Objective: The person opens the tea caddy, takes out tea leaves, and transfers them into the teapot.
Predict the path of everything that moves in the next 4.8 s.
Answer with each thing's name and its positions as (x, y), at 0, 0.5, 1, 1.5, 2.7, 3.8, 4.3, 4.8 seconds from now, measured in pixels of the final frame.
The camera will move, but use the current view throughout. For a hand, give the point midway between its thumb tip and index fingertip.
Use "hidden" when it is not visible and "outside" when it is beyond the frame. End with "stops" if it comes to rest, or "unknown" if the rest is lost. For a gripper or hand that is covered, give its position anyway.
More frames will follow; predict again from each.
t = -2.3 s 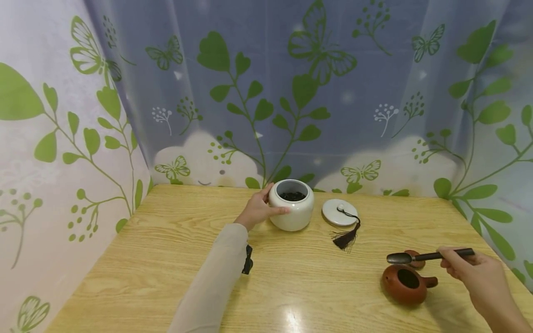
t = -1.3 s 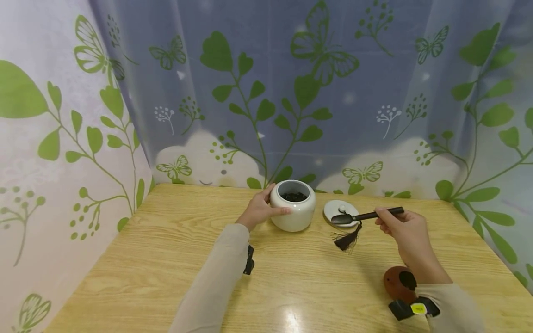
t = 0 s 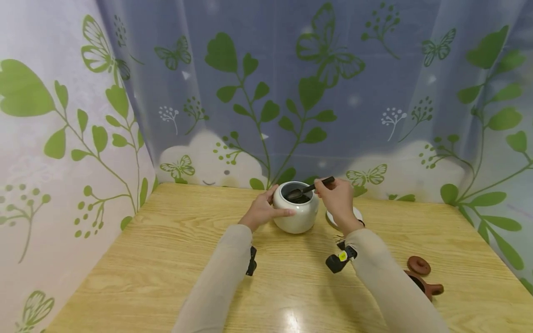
black tea scoop: (311, 188) (306, 193) (308, 192) (309, 191) (313, 194) (303, 195) (308, 194) (311, 195)
right hand: (313, 181) (304, 187) (299, 193) (304, 194) (317, 188) (296, 195) (305, 197) (308, 193)

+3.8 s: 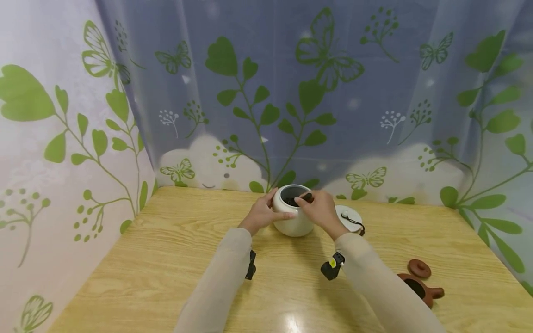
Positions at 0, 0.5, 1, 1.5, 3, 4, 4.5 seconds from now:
black tea scoop: (303, 198) (307, 197) (310, 198) (311, 199) (317, 196) (339, 193) (370, 197)
right hand: (295, 199) (305, 200) (308, 197) (314, 194) (323, 191) (349, 186) (380, 190)

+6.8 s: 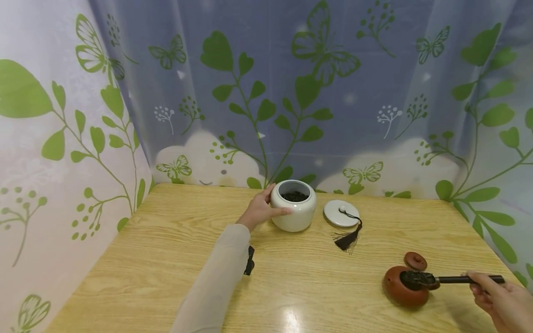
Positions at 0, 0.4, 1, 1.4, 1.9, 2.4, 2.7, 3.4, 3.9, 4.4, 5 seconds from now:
black tea scoop: hidden (454, 278) (449, 272) (441, 268) (444, 268) (444, 257) (427, 246) (340, 254) (319, 263) (310, 266) (307, 267)

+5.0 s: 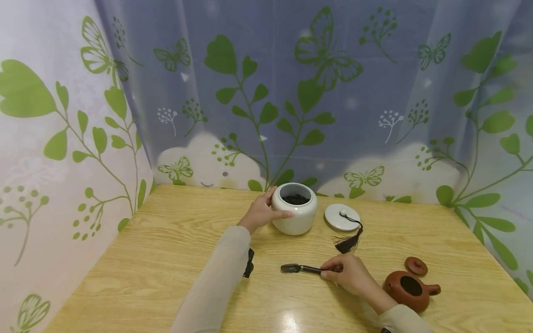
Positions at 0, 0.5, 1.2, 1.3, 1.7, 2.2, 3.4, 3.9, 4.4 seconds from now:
black tea scoop: (311, 269) (313, 270) (320, 275) stops
left hand: (283, 197) (283, 197) (283, 195) (285, 193) (313, 200) (363, 241) (398, 280) stops
right hand: (317, 266) (317, 266) (328, 253) (335, 249) (376, 237) (417, 241) (408, 256) (408, 256) (413, 255)

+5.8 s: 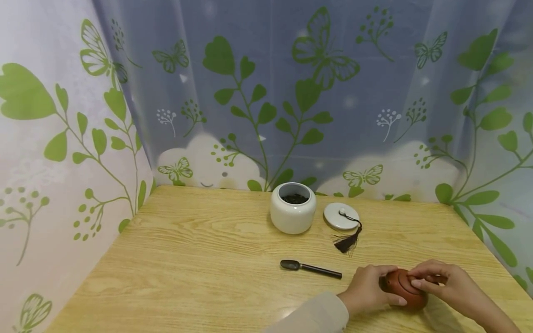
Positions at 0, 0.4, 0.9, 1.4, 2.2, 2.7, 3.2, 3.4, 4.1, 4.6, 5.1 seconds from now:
white caddy lid with black tassel: (341, 216) (341, 216) (341, 216) (341, 216) (341, 216) (341, 216) (341, 215) (341, 215) (341, 214) (339, 201) (327, 189)
left hand: (396, 277) (396, 277) (382, 258) (360, 231) (317, 191) (290, 192) (285, 197) stops
right hand: (404, 273) (404, 271) (399, 253) (382, 231) (350, 206) (335, 204) (336, 207) (336, 208) (337, 206) (338, 193) (326, 182)

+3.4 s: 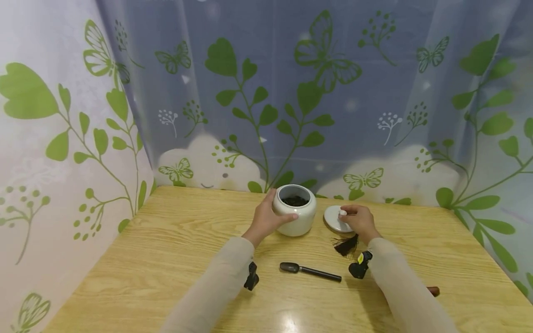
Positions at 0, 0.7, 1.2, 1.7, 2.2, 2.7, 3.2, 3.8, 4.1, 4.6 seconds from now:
white caddy lid with black tassel: (341, 218) (341, 217) (340, 204) (327, 192) (304, 190) (296, 191) stops
right hand: (336, 210) (337, 208) (338, 195) (327, 185) (305, 182) (295, 182) (290, 185) stops

